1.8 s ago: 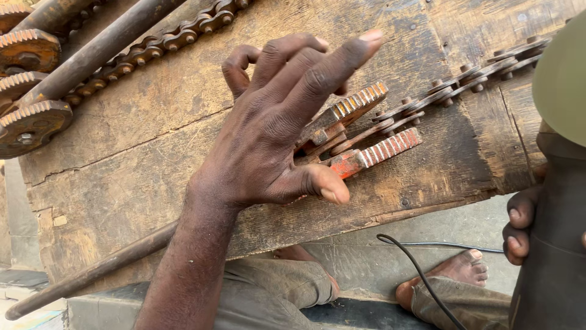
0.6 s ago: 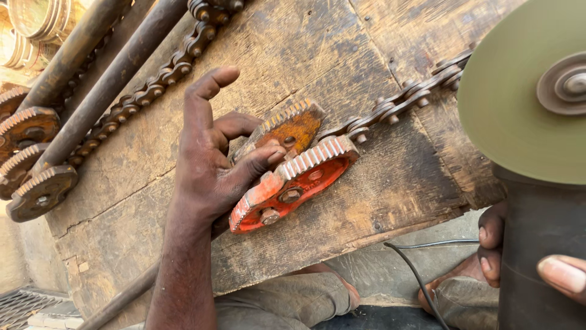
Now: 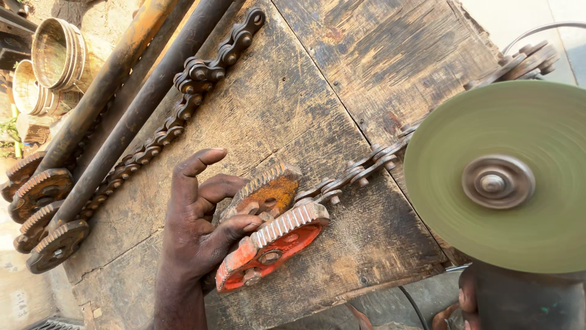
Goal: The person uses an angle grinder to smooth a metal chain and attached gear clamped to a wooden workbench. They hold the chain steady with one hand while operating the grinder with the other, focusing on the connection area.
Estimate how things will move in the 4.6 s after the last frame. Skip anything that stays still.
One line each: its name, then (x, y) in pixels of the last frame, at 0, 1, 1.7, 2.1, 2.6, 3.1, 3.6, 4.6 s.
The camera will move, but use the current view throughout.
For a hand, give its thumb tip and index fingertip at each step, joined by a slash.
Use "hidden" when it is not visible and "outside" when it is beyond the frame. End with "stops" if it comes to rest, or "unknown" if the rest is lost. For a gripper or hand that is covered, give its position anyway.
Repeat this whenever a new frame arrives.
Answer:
angle grinder with green disc: (513, 234) (504, 218) (514, 208) (515, 222) (514, 256) (543, 241) (553, 234) (551, 223)
chain pipe wrench with red jaw: (261, 231) (251, 227) (252, 226) (259, 248) (273, 296) (265, 254) (257, 234) (269, 213)
left hand: (261, 224)/(217, 155) (243, 208)/(211, 152) (247, 204)/(218, 151) (265, 226)/(233, 180) (275, 294)/(244, 272) (275, 279)/(224, 259) (269, 255)/(218, 224) (265, 236)/(241, 227)
right hand: (498, 298)/(465, 246) (479, 294)/(449, 258) (502, 291)/(489, 229) (502, 273)/(483, 216) (500, 300)/(480, 216) (533, 280)/(501, 208) (549, 262)/(515, 200) (547, 252)/(511, 192)

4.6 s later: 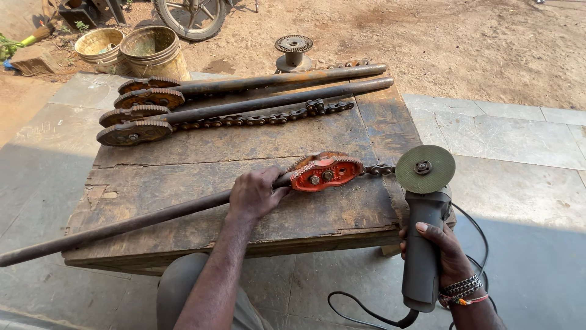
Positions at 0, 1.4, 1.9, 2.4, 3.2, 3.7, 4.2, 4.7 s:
angle grinder with green disc: (425, 225) (426, 224) (430, 224) (426, 219) (422, 219) (423, 219) (471, 216) (415, 222)
chain pipe wrench with red jaw: (302, 177) (301, 159) (303, 161) (310, 181) (306, 174) stops
left hand: (287, 189)/(279, 176) (296, 171)/(275, 173) (298, 184)/(274, 168) (302, 200)/(279, 184) (305, 198)/(282, 165) (306, 194)/(296, 158) (311, 194)/(296, 149) (314, 190)/(297, 150)
right hand: (423, 226)/(413, 217) (424, 226)/(415, 216) (425, 227)/(416, 217) (422, 222)/(413, 214) (419, 223)/(413, 213) (420, 224)/(417, 215) (474, 215)/(456, 209) (416, 228)/(405, 217)

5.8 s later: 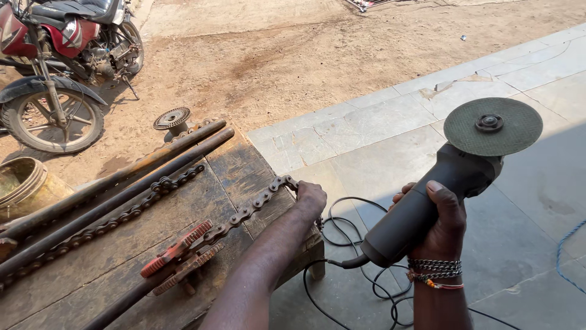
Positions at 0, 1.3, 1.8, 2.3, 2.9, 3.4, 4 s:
angle grinder with green disc: (441, 188) (407, 195) (353, 205) (317, 218) (309, 222) (307, 224) (292, 241)
chain pipe wrench with red jaw: (174, 264) (193, 235) (209, 234) (217, 232) (222, 230) (205, 236) (203, 248)
left hand: (315, 212)/(317, 201) (211, 249)/(185, 223) (223, 244)/(194, 221) (230, 242)/(203, 217) (230, 249)/(208, 220) (209, 254)/(179, 227) (172, 287)/(153, 277)
right hand: (432, 187)/(419, 182) (401, 190)/(388, 185) (345, 211)/(337, 206) (310, 222)/(307, 217) (302, 226)/(300, 224) (300, 228)/(300, 223) (285, 245)/(288, 240)

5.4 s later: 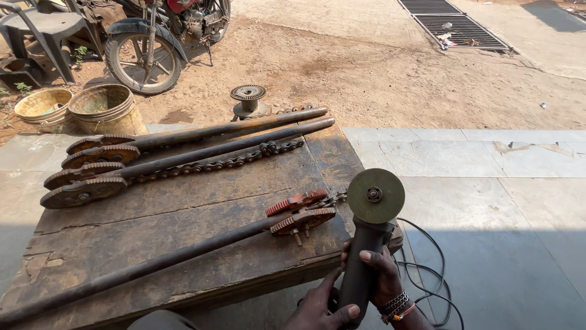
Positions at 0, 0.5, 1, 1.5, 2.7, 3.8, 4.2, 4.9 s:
angle grinder with green disc: (369, 240) (365, 237) (357, 237) (366, 240) (369, 246) (366, 248) stops
left hand: (357, 301)/(348, 265) (356, 316)/(342, 284) (356, 319)/(343, 279) (374, 328)/(360, 277) (281, 233)/(282, 196) (277, 231)/(282, 198) (273, 229)/(283, 198) (272, 226)/(283, 199)
right hand: (365, 252)/(351, 239) (364, 247)/(347, 235) (382, 240)/(348, 226) (366, 247)/(359, 235) (353, 259)/(362, 242) (351, 261)/(360, 244) stops

